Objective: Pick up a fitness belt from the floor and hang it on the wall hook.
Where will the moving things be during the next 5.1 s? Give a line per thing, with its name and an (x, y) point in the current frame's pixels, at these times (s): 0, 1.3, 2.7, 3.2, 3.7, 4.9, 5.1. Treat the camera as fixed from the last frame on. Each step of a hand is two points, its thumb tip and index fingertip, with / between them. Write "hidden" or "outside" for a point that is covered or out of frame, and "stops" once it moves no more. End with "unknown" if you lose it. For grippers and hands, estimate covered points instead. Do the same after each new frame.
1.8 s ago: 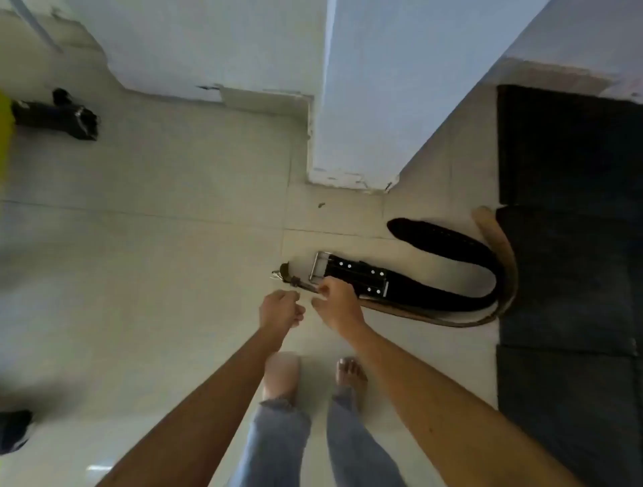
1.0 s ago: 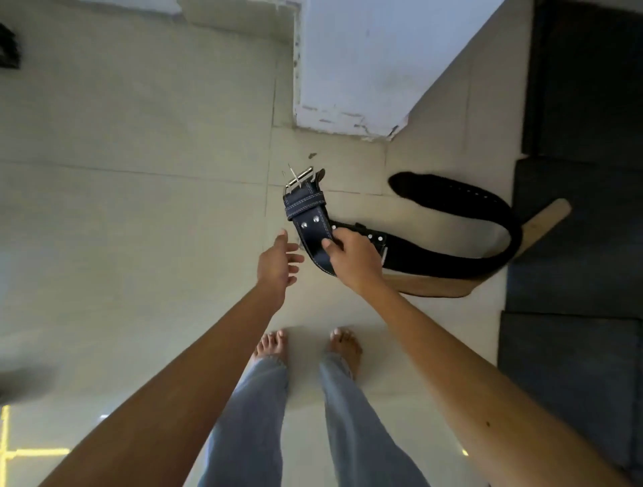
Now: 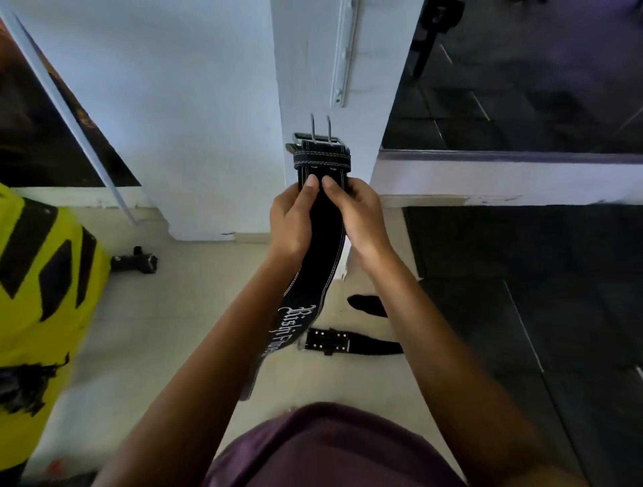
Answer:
black Rishi Fitness leather belt with tan underside: (297, 313) (324, 340) (344, 341) (313, 337) (286, 305) outside outside
left hand: (315, 179)/(329, 198) (341, 175)/(343, 210) (343, 220)/(326, 195) (314, 214)/(291, 173) (278, 143)/(262, 89) unknown
right hand: (323, 180)/(323, 188) (358, 213)/(354, 233) (354, 207)/(348, 208) (332, 211)/(352, 170) (311, 146)/(346, 72) unknown

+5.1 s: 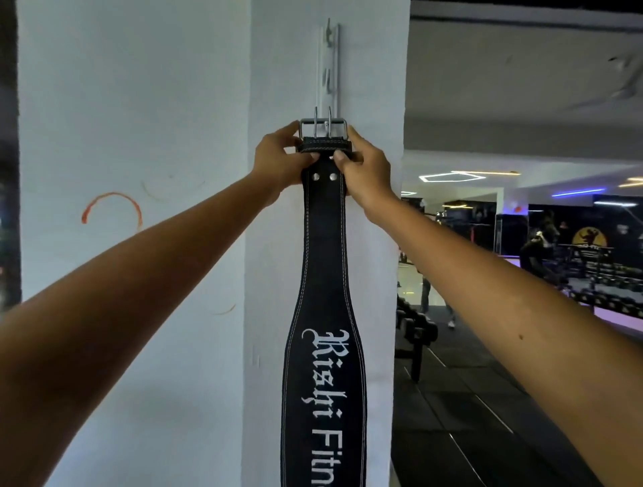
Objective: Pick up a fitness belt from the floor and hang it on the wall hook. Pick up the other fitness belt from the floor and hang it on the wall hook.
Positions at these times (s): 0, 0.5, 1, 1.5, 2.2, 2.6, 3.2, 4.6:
black Rishi Fitness leather belt with tan underside: (325, 387) (313, 410) (321, 444) stops
left hand: (314, 161)/(307, 130) (316, 226)/(305, 182) outside/(299, 476) outside outside outside outside outside
right hand: (338, 154)/(350, 130) (340, 223)/(353, 191) outside/(336, 466) outside outside outside outside outside

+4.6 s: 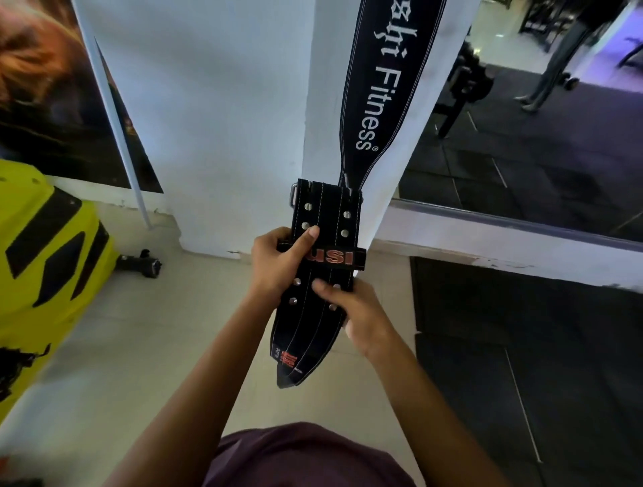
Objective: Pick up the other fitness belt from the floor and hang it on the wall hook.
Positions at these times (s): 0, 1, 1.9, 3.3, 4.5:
black studded USI fitness belt: (299, 346) (308, 368) (335, 361) (321, 375) (320, 345)
left hand: (316, 227)/(311, 245) (333, 241)/(325, 254) (342, 296)/(336, 283) (322, 258)/(331, 258) (332, 231)/(326, 240)
right hand: (311, 286)/(312, 271) (340, 268)/(334, 261) (354, 281)/(348, 273) (338, 283)/(334, 269) (367, 235)/(356, 239)

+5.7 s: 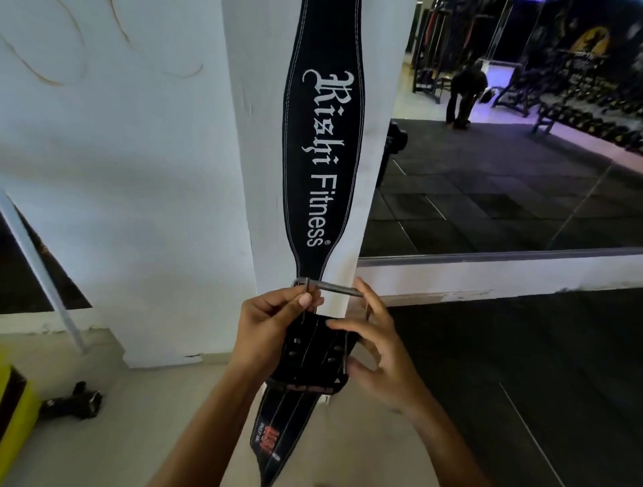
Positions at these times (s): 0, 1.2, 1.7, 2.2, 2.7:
black studded USI fitness belt: (284, 422) (340, 193) (327, 32) outside (326, 24)
left hand: (306, 297)/(315, 289) outside outside outside outside
right hand: (340, 352)/(331, 326) outside outside outside outside

